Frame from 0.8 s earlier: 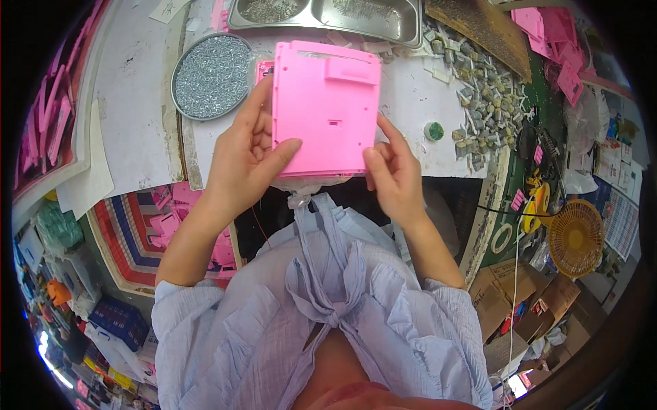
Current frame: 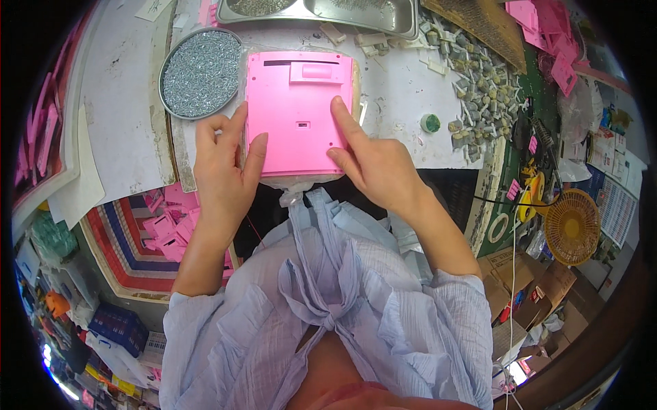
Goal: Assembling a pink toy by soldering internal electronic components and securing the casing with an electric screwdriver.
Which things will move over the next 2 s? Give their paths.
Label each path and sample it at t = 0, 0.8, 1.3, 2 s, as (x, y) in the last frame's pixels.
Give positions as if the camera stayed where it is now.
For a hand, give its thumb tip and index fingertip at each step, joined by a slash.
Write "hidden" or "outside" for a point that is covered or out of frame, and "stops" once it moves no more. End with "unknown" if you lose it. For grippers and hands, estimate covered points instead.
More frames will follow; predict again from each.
left hand: (260, 137)/(244, 102) (194, 89)/(187, 89) (185, 88)/(173, 99) (247, 79)/(235, 84)
right hand: (330, 155)/(336, 99) (271, 74)/(278, 65) (218, 34)/(220, 30) (341, 57)/(344, 58)

